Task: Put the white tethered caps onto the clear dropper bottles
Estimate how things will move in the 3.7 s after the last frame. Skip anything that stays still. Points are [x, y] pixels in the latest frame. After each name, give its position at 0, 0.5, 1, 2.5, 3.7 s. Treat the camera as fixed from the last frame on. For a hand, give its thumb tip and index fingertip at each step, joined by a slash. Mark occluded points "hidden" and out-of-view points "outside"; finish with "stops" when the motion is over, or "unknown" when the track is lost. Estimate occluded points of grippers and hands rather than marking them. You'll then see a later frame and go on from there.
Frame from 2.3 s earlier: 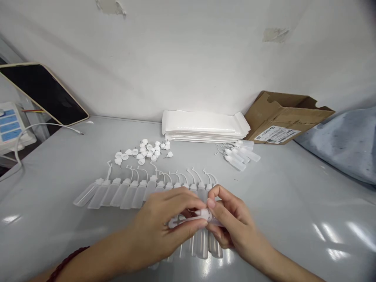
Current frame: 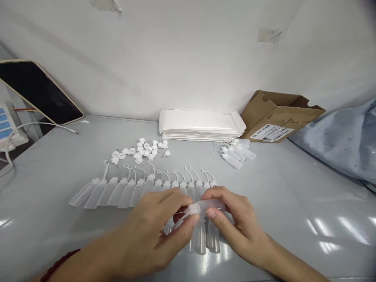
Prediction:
clear dropper bottle: [210, 207] [209, 210] [243, 157] [252, 163] [252, 163]
white needle-tip cap: [167, 154] [167, 154] [167, 154] [165, 169] [198, 199]
left hand: [191, 219]/[192, 224] [193, 219]/[198, 214] [165, 156]/[168, 151] [166, 166]/[167, 168] [191, 186]/[194, 192]
right hand: [204, 205]/[204, 211] [203, 192]/[220, 216] [237, 155]/[234, 147] [227, 222]/[229, 232] [220, 251]/[207, 202]

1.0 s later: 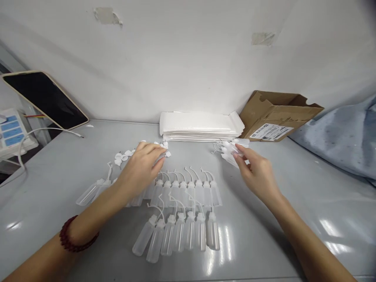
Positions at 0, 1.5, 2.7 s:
clear dropper bottle: [241, 156] [248, 162] [248, 162]
white needle-tip cap: [168, 154] [165, 169] [194, 195]
left hand: [165, 157]/[168, 152] [166, 167]/[167, 169] [189, 184]/[192, 190]
right hand: [235, 155]/[232, 147] [225, 220]/[228, 229] [217, 247]/[203, 199]

